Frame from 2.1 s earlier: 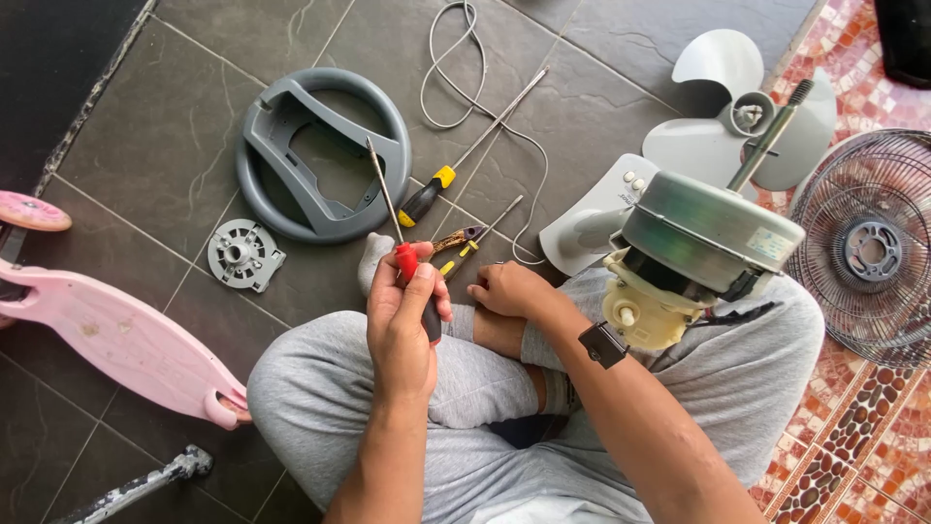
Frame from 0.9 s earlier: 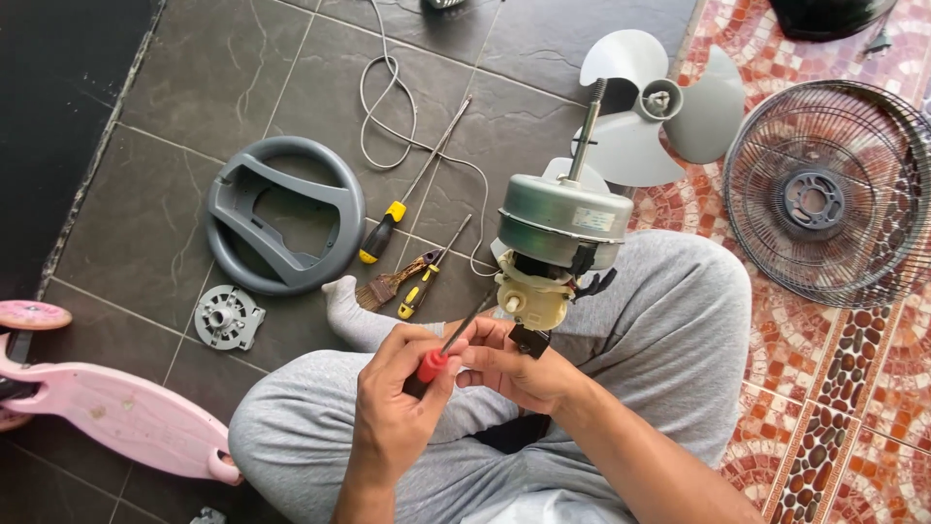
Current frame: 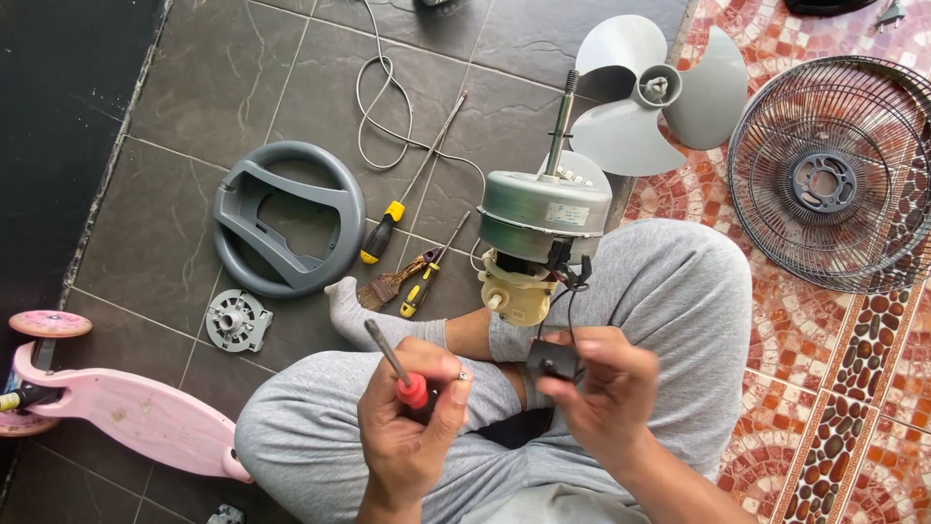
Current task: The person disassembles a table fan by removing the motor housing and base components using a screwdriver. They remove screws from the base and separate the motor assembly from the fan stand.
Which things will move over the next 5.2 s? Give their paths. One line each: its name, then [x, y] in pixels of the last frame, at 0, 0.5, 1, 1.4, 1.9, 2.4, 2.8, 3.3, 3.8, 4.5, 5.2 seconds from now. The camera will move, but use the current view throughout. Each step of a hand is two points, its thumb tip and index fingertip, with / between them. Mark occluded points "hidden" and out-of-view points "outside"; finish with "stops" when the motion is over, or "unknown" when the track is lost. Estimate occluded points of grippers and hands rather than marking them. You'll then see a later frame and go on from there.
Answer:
red and black screwdriver: [412, 390] [477, 367] [512, 346] [519, 360] [516, 358] [507, 353] [387, 430] [381, 413] [396, 412] [472, 394] [453, 398]
black box capacitor: [554, 361] [558, 321] [556, 312] [554, 321] [556, 317] [554, 316] [558, 318] [560, 317] [564, 317] [571, 316] hidden
small silver screw: [464, 376] hidden hidden hidden hidden hidden [532, 312] [532, 312] [531, 314] [560, 308] hidden
left hand: [466, 382]/[448, 362] [504, 349]/[490, 336] [551, 327]/[537, 306] [541, 324]/[532, 308] [536, 332]/[534, 309] [521, 339]/[523, 305] [393, 465]/[422, 369] [347, 462]/[370, 379] [374, 455]/[399, 377] [454, 428]/[485, 386] [461, 461]/[419, 369]
right hand: [539, 378]/[584, 346] [558, 339]/[566, 298] [559, 329]/[566, 297] [556, 332]/[562, 302] [540, 358]/[570, 298] [533, 348]/[568, 291] [541, 339]/[572, 291] [543, 340]/[571, 290] [541, 344]/[571, 294] [539, 344]/[576, 290] [523, 344]/[541, 323]

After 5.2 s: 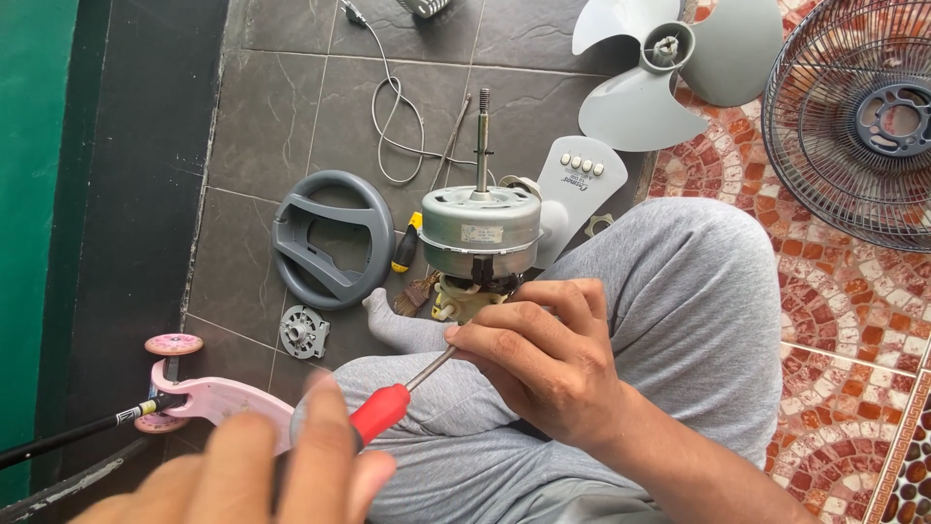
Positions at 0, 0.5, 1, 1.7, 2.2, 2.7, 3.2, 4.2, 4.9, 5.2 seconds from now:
red and black screwdriver: [378, 412] [425, 412] [409, 422] [402, 419] [408, 410] [387, 402] [411, 417] [390, 423] [406, 430] [386, 440]
left hand: [389, 469]/[338, 389] [395, 468]/[377, 418] [389, 454]/[344, 446] [368, 465]/[329, 482] [371, 465]/[323, 429] [359, 474]/[293, 422] [418, 473]/[371, 444] [342, 446]/[323, 436] [423, 411]/[422, 415] [409, 418]/[409, 420]
right hand: [458, 353]/[458, 334] [471, 357]/[481, 323] [467, 341]/[473, 334] [460, 355]/[468, 338] [460, 348]/[472, 330] [462, 357]/[467, 337] [459, 360]/[470, 341] [461, 357]/[488, 339] [479, 356]/[519, 307] [481, 362]/[522, 314]

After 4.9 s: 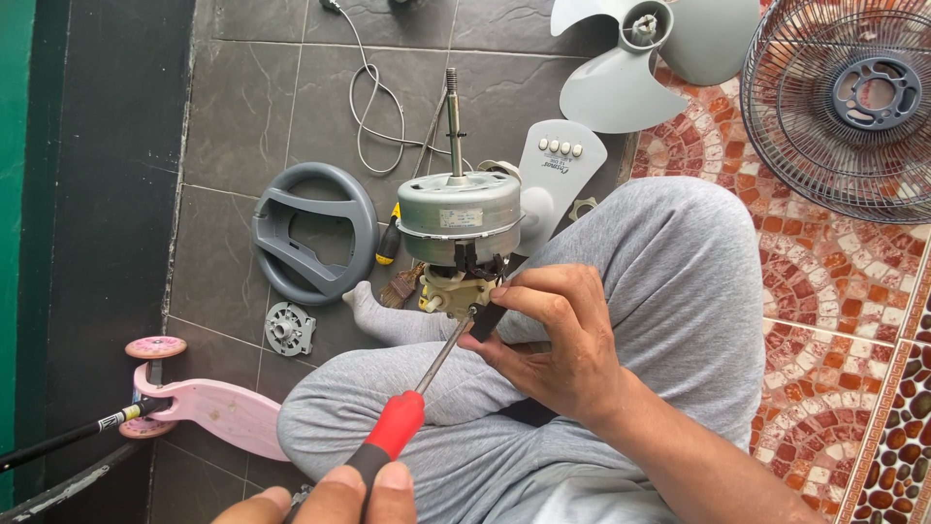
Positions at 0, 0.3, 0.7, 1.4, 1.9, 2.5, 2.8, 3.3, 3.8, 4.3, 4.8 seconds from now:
red and black screwdriver: [397, 422] [376, 433] [333, 418] [439, 373] [435, 399] [398, 369] [390, 388] [364, 328] [403, 231] [400, 223] [401, 208]
black box capacitor: [487, 319] [488, 318] [502, 347] [481, 370] [468, 354] [450, 376] [452, 393] [481, 281] stops
small silver screw: [473, 309] [476, 308] [492, 343] hidden hidden hidden hidden hidden hidden hidden hidden
left hand: [413, 403]/[412, 407] [399, 410]/[399, 413] [259, 450]/[267, 401] [484, 374]/[469, 355] [457, 380]/[430, 360] [442, 392]/[413, 355] [435, 397]/[413, 369] [409, 349]/[405, 335] [423, 250]/[417, 248] [427, 235]/[421, 232] [430, 219]/[425, 223]
right hand: [463, 344]/[500, 293] [464, 350]/[503, 300] [483, 374]/[525, 321] [484, 392]/[503, 345] [496, 375]/[488, 328] [467, 402]/[468, 323] [483, 415]/[472, 342] [485, 366]/[483, 325] [498, 309]/[498, 288] [463, 303]/[487, 303] [446, 272]/[449, 264]

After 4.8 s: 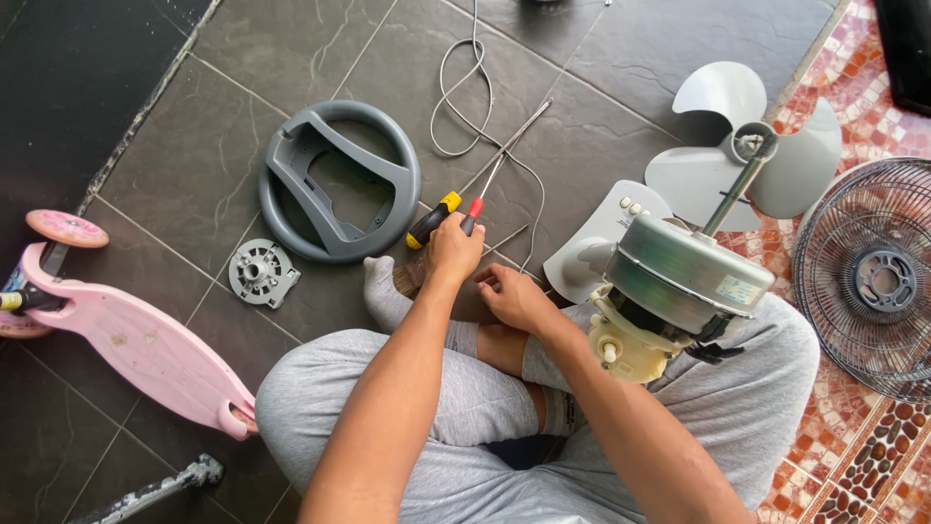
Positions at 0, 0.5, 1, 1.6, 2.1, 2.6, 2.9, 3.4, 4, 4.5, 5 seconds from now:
red and black screwdriver: [474, 210] [509, 235] [512, 258] [495, 254] [526, 244] [511, 280] stops
fan motor on gray stand: [684, 278] [684, 278] [670, 276] [665, 208] [640, 216] [650, 210] [851, 191] [744, 147] [595, 212] [609, 182] [605, 194]
black box capacitor: [710, 352] [710, 352] [710, 352] [710, 352] [710, 352] [710, 352] [710, 352] [710, 352] [533, 280] [486, 261] [531, 252]
left hand: [476, 229]/[464, 229] [515, 240]/[497, 241] [509, 270]/[489, 259] [487, 268]/[470, 259] [503, 238]/[490, 226] [509, 235]/[521, 232] [515, 231]/[515, 231] [542, 242]/[526, 196] [506, 257]/[537, 253] [492, 291]/[465, 224] [553, 272]/[503, 237]
right hand: [478, 288]/[478, 280] [606, 353]/[606, 323] [619, 324]/[613, 308] [596, 263]/[604, 248] [586, 260]/[599, 253] [593, 252]/[596, 245] [647, 241]/[653, 213] [591, 231]/[602, 209] [561, 258]/[571, 230] [569, 241]/[569, 230] [568, 248]/[569, 233]

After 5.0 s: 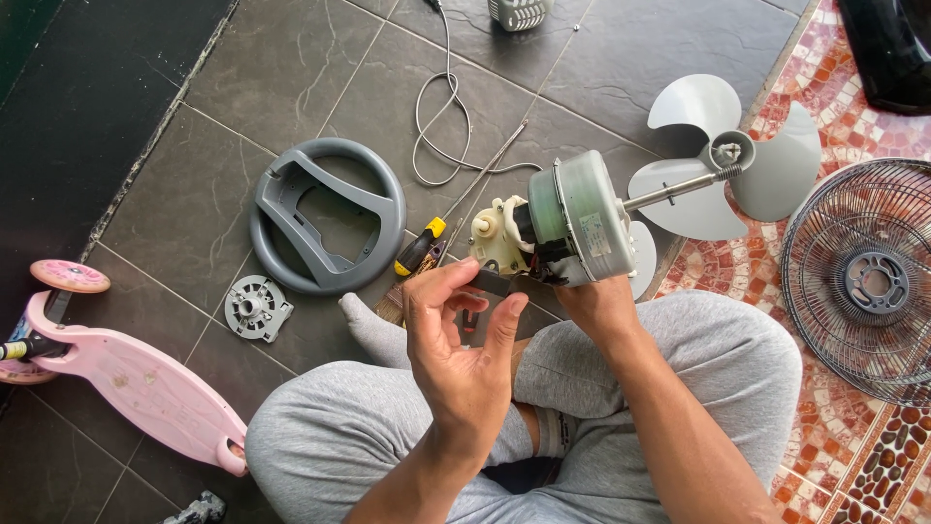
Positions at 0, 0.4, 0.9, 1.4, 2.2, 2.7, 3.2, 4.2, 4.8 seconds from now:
fan motor on gray stand: [579, 217] [579, 215] [591, 210] [587, 199] [567, 181] [574, 170] [612, 176] [589, 160] [571, 162]
black box capacitor: [492, 282] [497, 282] [506, 277] [505, 265] [494, 248] [496, 236] [525, 239] [508, 208] [495, 208]
left hand: [525, 297]/[475, 264] [529, 299]/[481, 267] [526, 291]/[497, 258] [524, 280]/[493, 247] [501, 261]/[464, 236] [517, 262]/[485, 229] [527, 254]/[499, 221] [523, 222]/[495, 189] [509, 221]/[471, 199]
right hand: [553, 267]/[553, 252] [545, 265]/[548, 253] [550, 264]/[551, 250] [542, 310]/[575, 317] [440, 277]/[446, 283] [461, 347]/[483, 348] [470, 314]/[476, 309] [534, 362]/[537, 349] [535, 353]/[544, 359]

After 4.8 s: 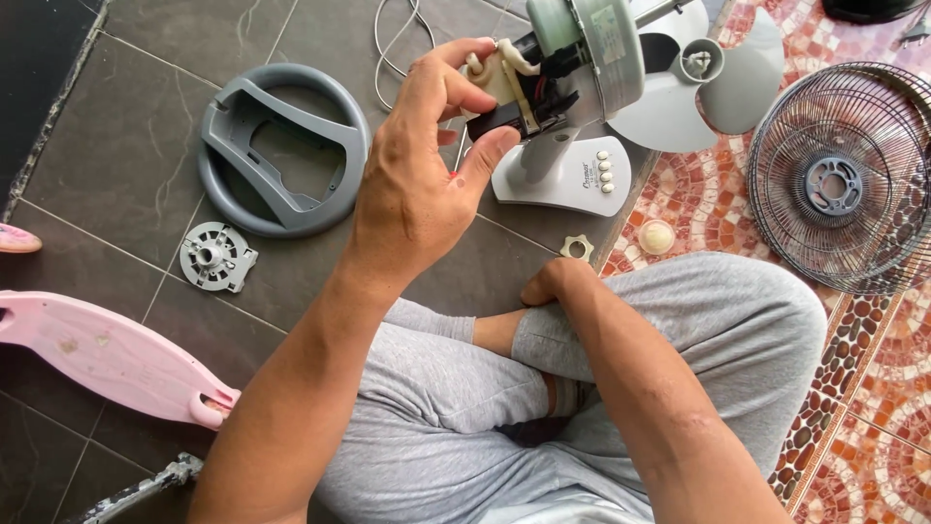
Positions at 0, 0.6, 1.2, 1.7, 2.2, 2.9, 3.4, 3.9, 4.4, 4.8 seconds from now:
fan motor on gray stand: [588, 52] [592, 62] [597, 56] [605, 55] [596, 64] [595, 67] [606, 65] [595, 63] [590, 65] [603, 64]
black box capacitor: [496, 122] [499, 121] [505, 134] [517, 125] [512, 133] [512, 139] [523, 144] [519, 139] [518, 140] [534, 136]
star-shaped plastic nut: [576, 249] [576, 249] [576, 249] [576, 249] [576, 249] [579, 249] [581, 249] [541, 232] stops
left hand: [516, 134]/[472, 108] [526, 127]/[483, 107] [522, 141]/[484, 109] [538, 136]/[499, 106] [532, 140]/[496, 114] [527, 144]/[497, 119] [533, 151]/[501, 127] [540, 146]/[503, 125] [528, 147]/[488, 126] [559, 146]/[519, 121]
right hand: [530, 294]/[538, 299] [543, 267]/[555, 270] [585, 282]/[576, 272] [576, 327]/[566, 317] [579, 309]/[567, 299] [547, 257]/[529, 249] [590, 269]/[591, 243] [571, 259]/[573, 242] [478, 346]/[447, 327] [498, 263]/[476, 244]

